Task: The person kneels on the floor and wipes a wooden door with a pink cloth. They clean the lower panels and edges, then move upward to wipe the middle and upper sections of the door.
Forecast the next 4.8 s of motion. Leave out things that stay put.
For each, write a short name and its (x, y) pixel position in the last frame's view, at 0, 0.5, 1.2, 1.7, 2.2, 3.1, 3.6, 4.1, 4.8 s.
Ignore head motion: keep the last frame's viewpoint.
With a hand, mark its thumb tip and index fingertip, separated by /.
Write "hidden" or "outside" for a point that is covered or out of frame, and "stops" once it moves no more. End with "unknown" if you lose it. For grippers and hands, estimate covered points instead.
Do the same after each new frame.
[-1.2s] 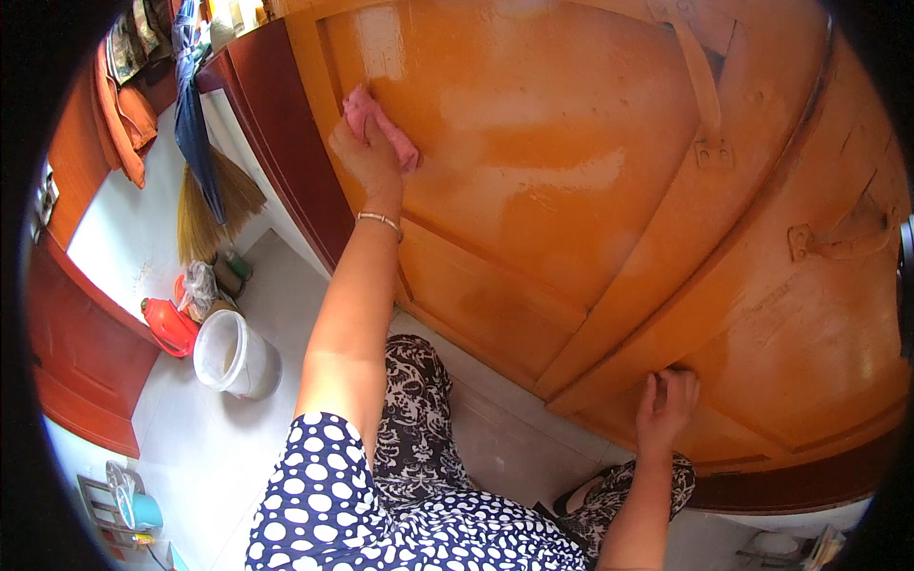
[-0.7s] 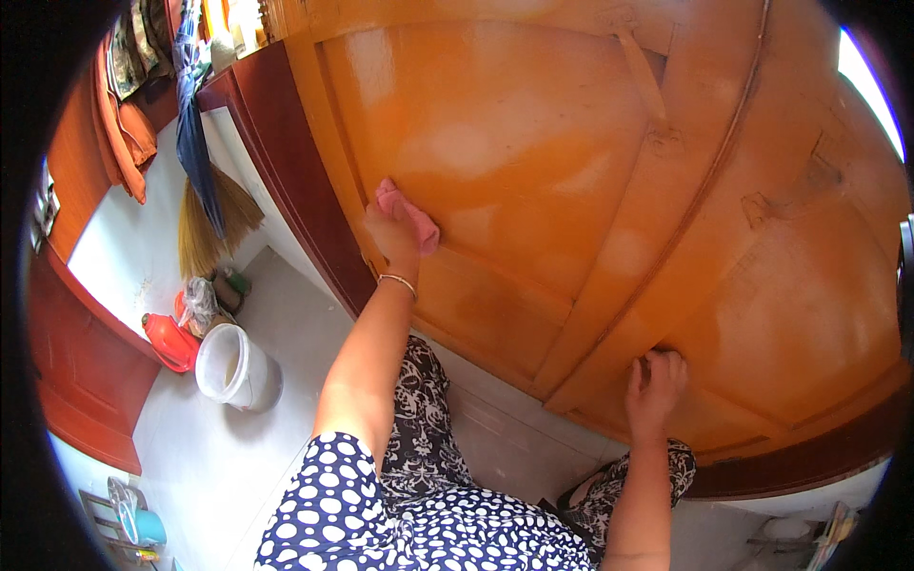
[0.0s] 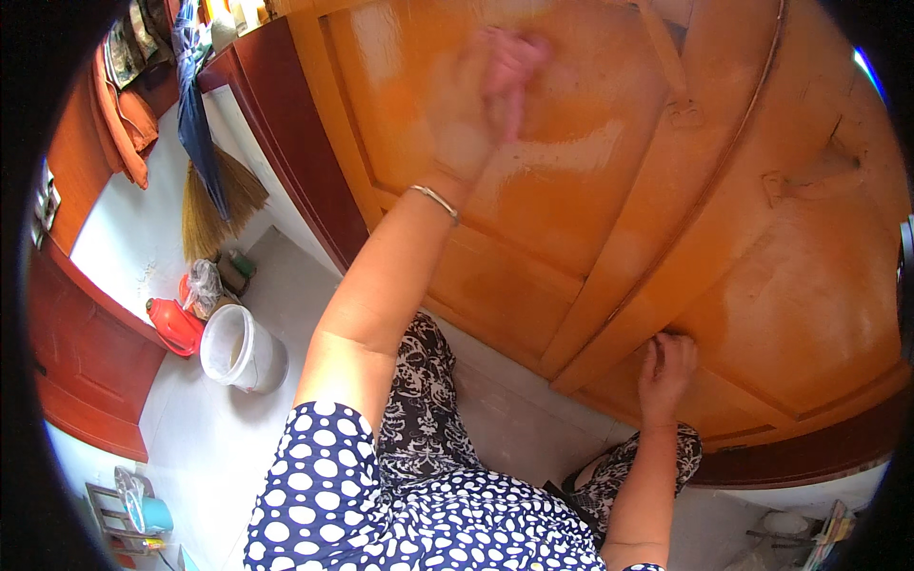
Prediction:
pink cloth: (511, 71) (406, 178) (504, 50) (466, 178) (489, 182) (501, 213) (554, 140) (560, 164) (553, 167)
left hand: (496, 85)/(491, 48) (393, 170)/(380, 169) (499, 43)/(480, 21) (456, 162)/(438, 158) (478, 162)/(462, 153) (479, 219)/(503, 203) (535, 150)/(567, 120) (525, 169)/(553, 149) (521, 171)/(546, 153)

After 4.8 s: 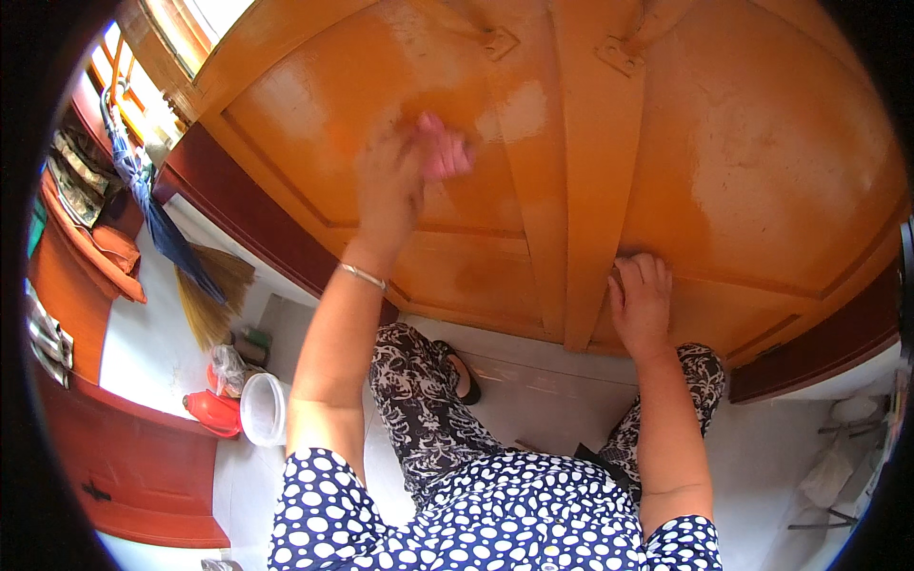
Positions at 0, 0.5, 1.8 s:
pink cloth: (441, 148) (465, 134) (347, 241)
left hand: (416, 165)/(427, 140) (441, 152)/(453, 119) (345, 239)/(346, 224)

